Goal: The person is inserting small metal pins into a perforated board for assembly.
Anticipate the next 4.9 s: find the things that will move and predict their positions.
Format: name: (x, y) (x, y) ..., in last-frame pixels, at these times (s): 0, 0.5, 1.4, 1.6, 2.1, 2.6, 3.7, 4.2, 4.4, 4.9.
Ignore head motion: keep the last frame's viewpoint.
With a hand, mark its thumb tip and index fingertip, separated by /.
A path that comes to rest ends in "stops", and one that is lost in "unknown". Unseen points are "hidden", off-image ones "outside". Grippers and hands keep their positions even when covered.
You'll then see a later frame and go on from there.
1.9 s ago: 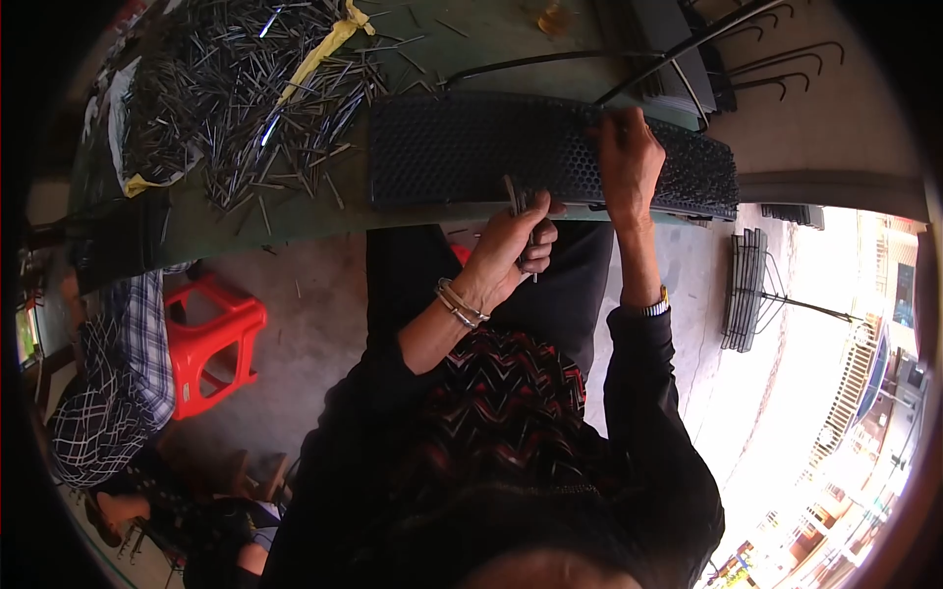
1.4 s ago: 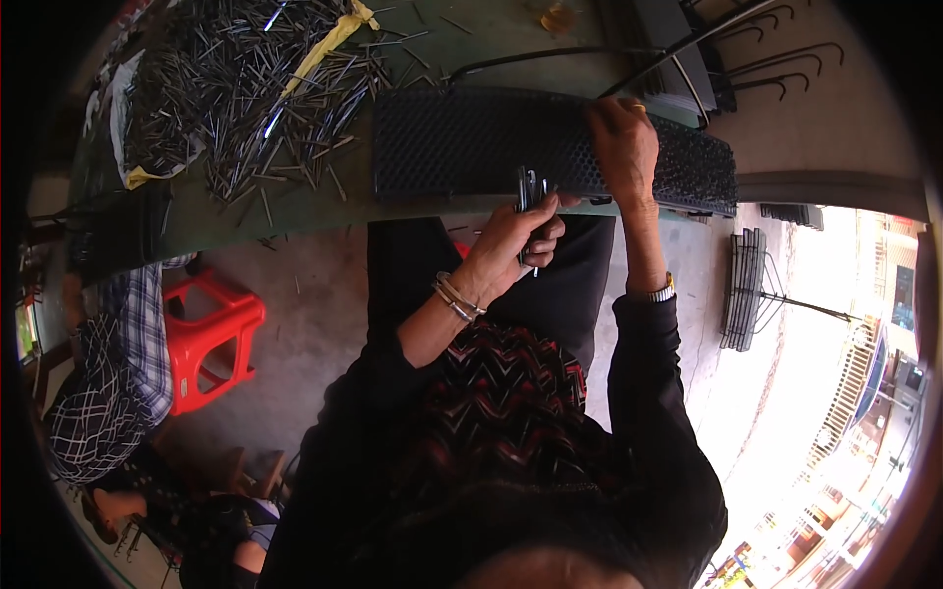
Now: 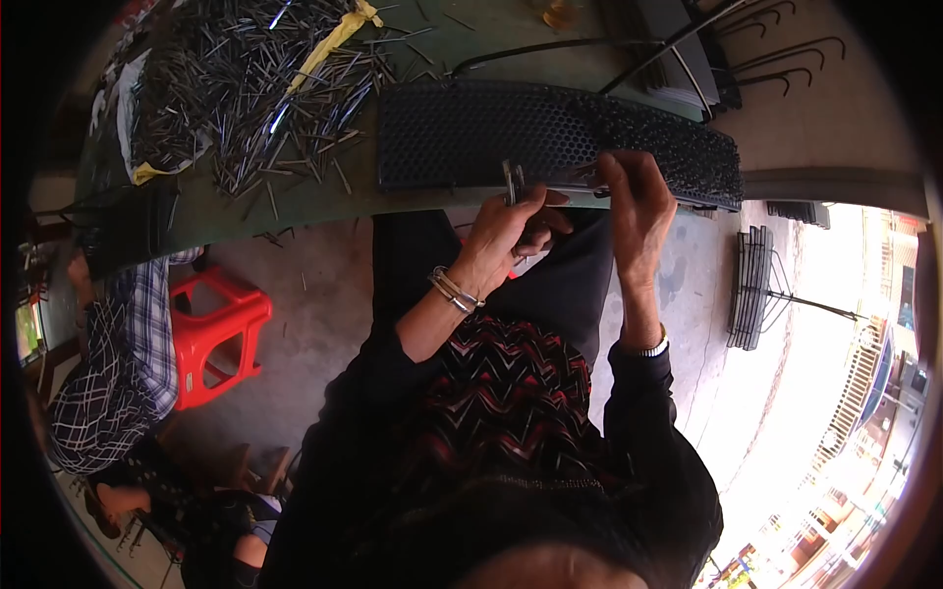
bundle of thin metal pins: (516, 194) (521, 187) (531, 201) (532, 199) (523, 201) (531, 211) (534, 201) (533, 212) (537, 219) (539, 206)
small metal pin: hidden hidden (565, 203) (567, 198) (600, 159) hidden hidden hidden hidden hidden
left hand: (546, 185)/(562, 206) (546, 178)/(562, 196) (560, 197)/(571, 220) (560, 195)/(569, 217) (550, 189)/(560, 209) (554, 198)/(567, 211) (568, 207)/(579, 220) (560, 200)/(573, 213) (562, 201)/(576, 214) (570, 207)/(584, 220)
right hand: (601, 167)/(599, 166) (570, 208)/(574, 193) (578, 184)/(572, 190) (577, 186)/(572, 186) (622, 157)/(615, 153) (624, 123)/(622, 119) (592, 178)/(586, 176) (633, 138)/(631, 135) (619, 137)/(620, 132) (587, 198)/(584, 187)

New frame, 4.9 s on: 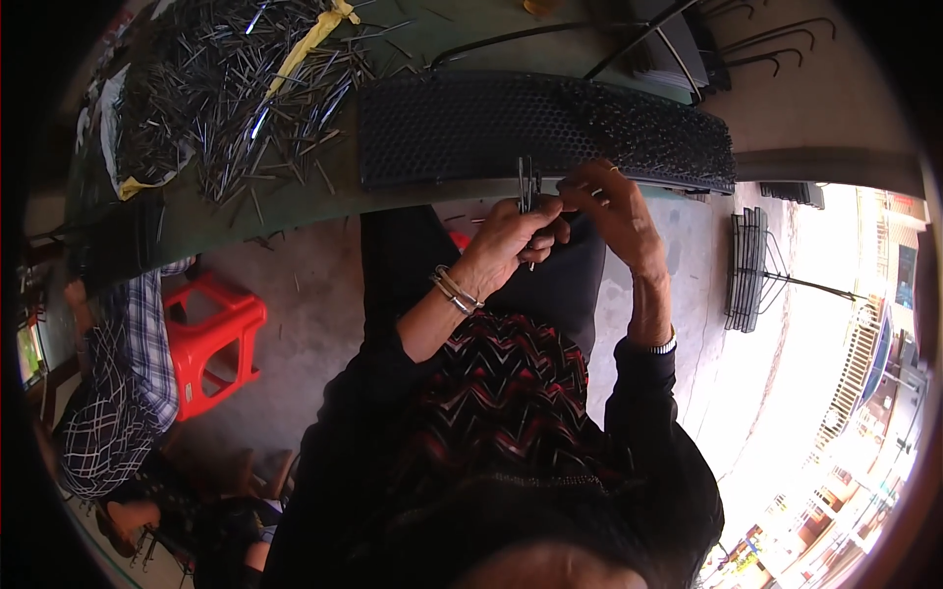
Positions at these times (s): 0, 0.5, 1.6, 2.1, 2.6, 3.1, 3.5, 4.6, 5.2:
bundle of thin metal pins: (528, 197) (520, 197) (545, 209) (563, 215) (560, 215) (570, 227) (564, 222) (546, 224) (547, 217)
left hand: (559, 197)/(575, 210) (537, 188)/(553, 204) (571, 203)/(586, 227) (584, 216)/(592, 241) (585, 213)/(595, 244) (592, 234)/(594, 256) (585, 222)/(595, 241) (572, 200)/(589, 212) (576, 212)/(589, 218)
right hand: (576, 188)/(572, 176) (624, 134)/(626, 130) (619, 139)/(622, 138) (595, 188)/(592, 185) (621, 149)/(621, 143) (614, 188)/(611, 189) (631, 154)/(634, 152) (631, 165)/(631, 160) (591, 197)/(589, 194)

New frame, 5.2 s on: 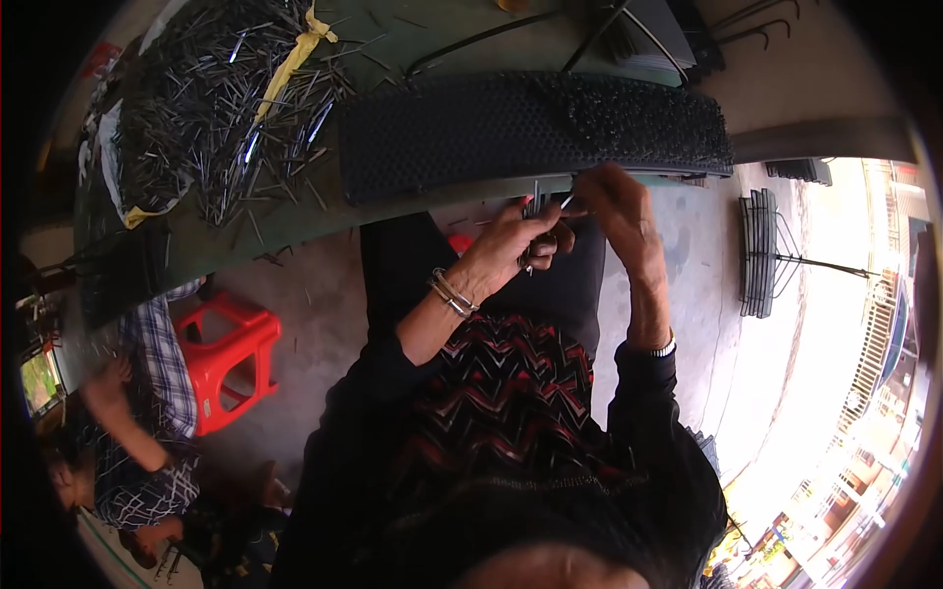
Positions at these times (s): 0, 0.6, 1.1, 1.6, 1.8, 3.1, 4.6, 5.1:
left hand: (562, 207)/(577, 212) (525, 178)/(555, 185) (528, 177)/(555, 175) (544, 186)/(567, 196) (553, 189)/(579, 201) (553, 193)/(570, 216) (561, 207)/(579, 237) (566, 220)/(585, 243)
right hand: (577, 190)/(574, 187) (580, 118)/(586, 117) (557, 207)/(557, 195) (607, 138)/(611, 135) (592, 132)/(592, 127) (624, 140)/(621, 137) (614, 144)/(617, 137) (603, 147)/(606, 138)

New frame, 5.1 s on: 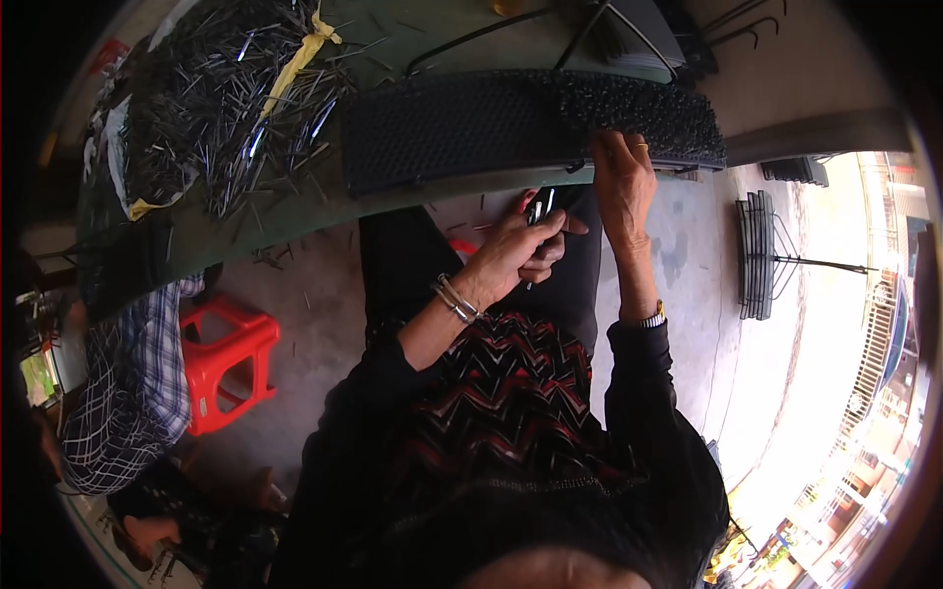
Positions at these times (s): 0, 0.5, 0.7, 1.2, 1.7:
bundle of thin metal pins: (541, 211) (541, 212) (534, 213) (520, 205) (513, 216)
left hand: (562, 210)/(581, 234) (564, 223)/(583, 234) (561, 225)/(577, 226) (535, 191)/(555, 197) (519, 183)/(545, 188)
right hand: (597, 141)/(599, 132) (587, 141)/(591, 130) (560, 188)/(556, 180) (577, 98)/(580, 95) (563, 101)/(569, 98)

